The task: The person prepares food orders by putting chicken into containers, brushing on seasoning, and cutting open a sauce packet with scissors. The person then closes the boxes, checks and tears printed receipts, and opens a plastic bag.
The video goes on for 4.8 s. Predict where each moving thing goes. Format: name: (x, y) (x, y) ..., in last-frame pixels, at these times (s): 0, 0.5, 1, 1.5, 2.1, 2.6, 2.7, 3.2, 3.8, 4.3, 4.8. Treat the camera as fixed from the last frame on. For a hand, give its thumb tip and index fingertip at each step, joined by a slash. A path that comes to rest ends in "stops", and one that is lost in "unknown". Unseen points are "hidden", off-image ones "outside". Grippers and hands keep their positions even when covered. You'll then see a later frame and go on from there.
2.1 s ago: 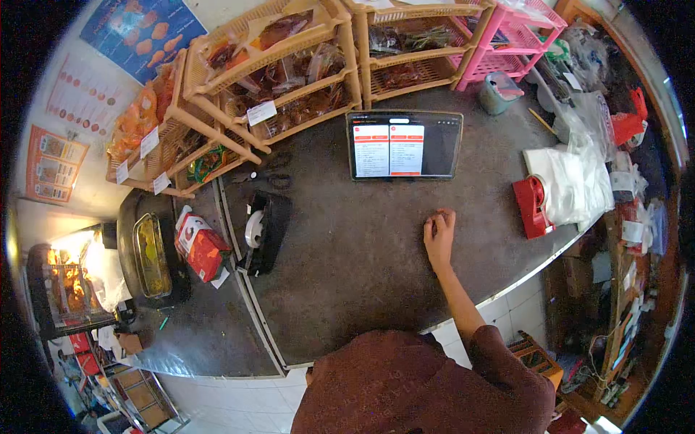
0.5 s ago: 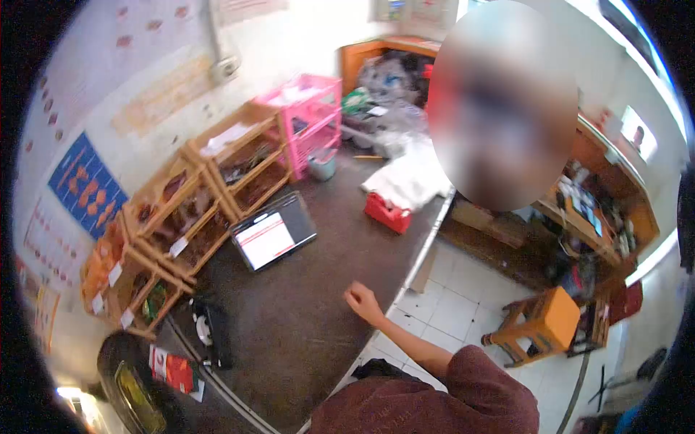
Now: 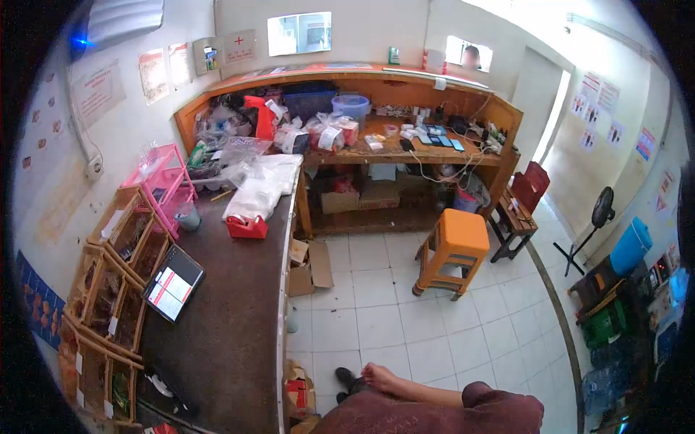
right hand: (363, 366)/(361, 371) (388, 406)/(386, 409) outside unknown

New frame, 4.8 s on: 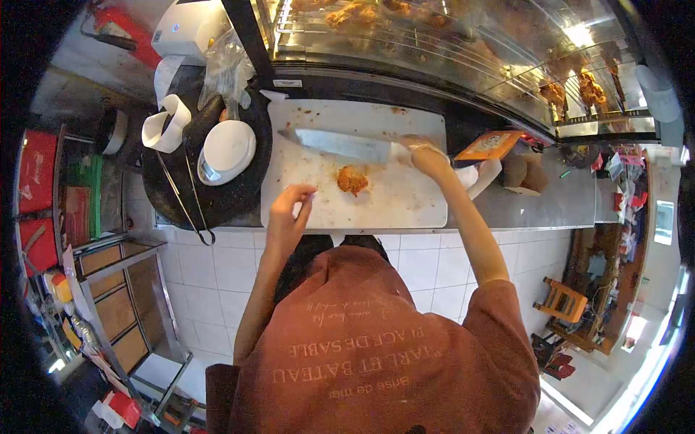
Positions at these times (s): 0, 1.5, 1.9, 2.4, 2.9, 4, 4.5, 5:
clear plastic glove: (419, 154) (389, 209) (414, 163) (461, 194) (474, 171) (351, 128) (391, 143) (391, 143)
white-handled knife: (358, 146) (354, 173) (377, 132) (379, 156) stops
left hand: (311, 198)/(312, 191) (373, 143)/(369, 125) (337, 144)/(338, 137) (297, 191)/(303, 188) (457, 249)/(461, 224) (349, 134)/(336, 124) (407, 176)/(399, 159) unknown
right hand: (398, 157)/(403, 150) (371, 211)/(375, 190) (398, 168)/(398, 150) (448, 185)/(459, 171) (478, 161)/(498, 145) (499, 197)/(476, 183) unknown

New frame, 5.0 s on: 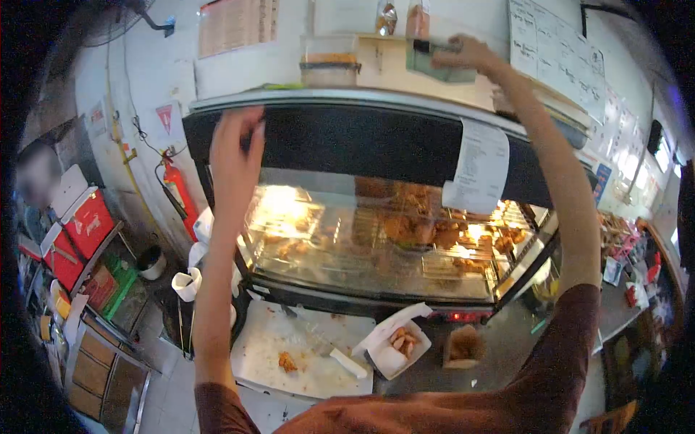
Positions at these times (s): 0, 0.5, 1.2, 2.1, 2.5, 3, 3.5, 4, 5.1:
small tub of green seasoning: (441, 62) (555, 269) (518, 351) (513, 355) (517, 353) stops
clear tub lid with black clips: (440, 46) (575, 247) (515, 349) (509, 355) (511, 353) (523, 339) (528, 332) stops
green measuring spoon: (278, 87) (408, 183) (550, 329) (525, 351) (530, 355) (530, 355) (505, 358) (495, 355) (552, 338)
left hand: (261, 129)/(257, 113) (268, 83)/(268, 74) (532, 370)/(533, 364) (507, 366)/(509, 354) (512, 351)/(498, 355) (524, 332)/(512, 335) (450, 400)/(445, 403) (386, 432)/outside (492, 380)/(483, 385)
right hand: (433, 68)/(450, 45) (558, 297)/(579, 238) (512, 362)/(532, 342) (528, 345)/(528, 345) (530, 346)/(531, 344) (538, 336)/(537, 337) (484, 368)/(490, 358) (484, 359)/(489, 358) (530, 351)/(527, 350)

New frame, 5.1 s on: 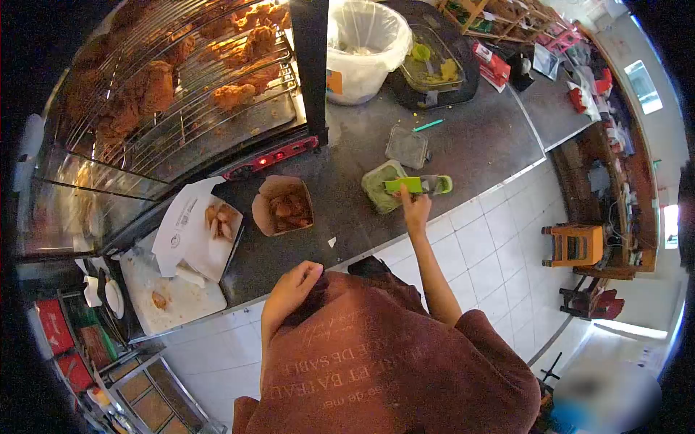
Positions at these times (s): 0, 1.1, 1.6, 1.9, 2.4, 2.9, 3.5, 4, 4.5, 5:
green measuring spoon: (415, 186) (305, 197) (288, 216) (296, 243) (315, 205) (395, 186) (403, 175) (400, 195) (366, 212) hidden
left hand: (319, 269)/(318, 271) (270, 228)/(272, 235) (271, 235)/(274, 239) (272, 232)/(274, 239) (263, 232)/(258, 219) (298, 295)/(298, 281) (303, 312)/(307, 305) (324, 314)/(339, 309) (295, 329)/(298, 332) (233, 355)/(257, 343)
right hand: (403, 186)/(401, 184) (330, 188)/(327, 185) (314, 206)/(311, 195) (316, 228)/(320, 227) (345, 191)/(342, 187) (423, 175)/(421, 175) (410, 169)/(408, 161) (424, 202)/(425, 194) (413, 193)/(413, 184) unknown

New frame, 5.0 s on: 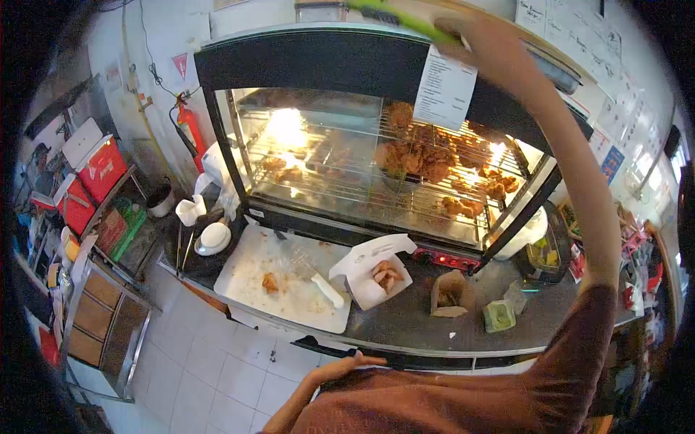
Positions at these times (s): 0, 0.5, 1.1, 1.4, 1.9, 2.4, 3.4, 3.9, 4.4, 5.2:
left hand: (365, 359)/(380, 365) (342, 386)/(342, 387) (432, 157)/(437, 149) (490, 273)/(490, 273) (544, 303)/(539, 312) (564, 304)/(560, 306) (566, 291)/(561, 296) (526, 291)/(532, 296) (482, 310)/(485, 318) (503, 307)/(496, 305)
right hand: (442, 47)/(440, 32) (416, 41)/(420, 16) (452, 390)/(454, 387) (441, 406)/(439, 407) (556, 335)/(549, 342) (579, 251)/(581, 245) (582, 256)/(581, 252) (538, 299)/(536, 301) (518, 295)/(520, 294) (519, 294)/(516, 295)

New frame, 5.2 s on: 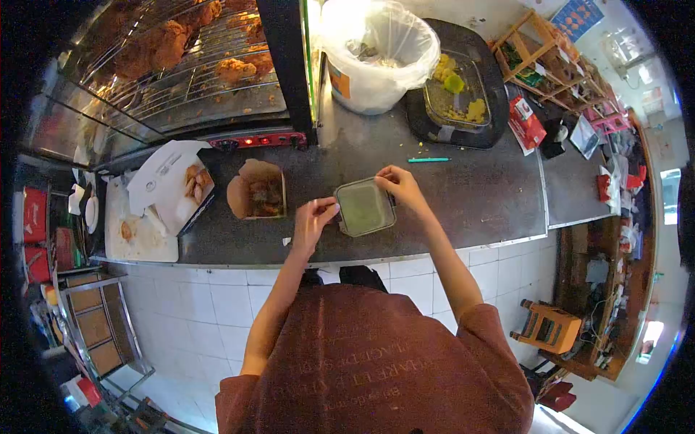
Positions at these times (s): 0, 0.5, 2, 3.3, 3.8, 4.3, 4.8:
small tub of green seasoning: (365, 210) (361, 208) (359, 208) (105, 220) hidden hidden hidden
clear tub lid with black clips: (364, 205) (360, 206) (356, 204) (101, 217) hidden hidden hidden
left hand: (338, 208)/(333, 201) (334, 205)/(326, 201) (337, 211)/(324, 216) (86, 246)/(90, 223) unknown
right hand: (378, 179)/(379, 179) (376, 182)/(377, 180) (388, 199)/(393, 201) (184, 246)/(184, 231) (264, 235)/(274, 227) (324, 282)/(328, 278) (211, 242)/(214, 222)

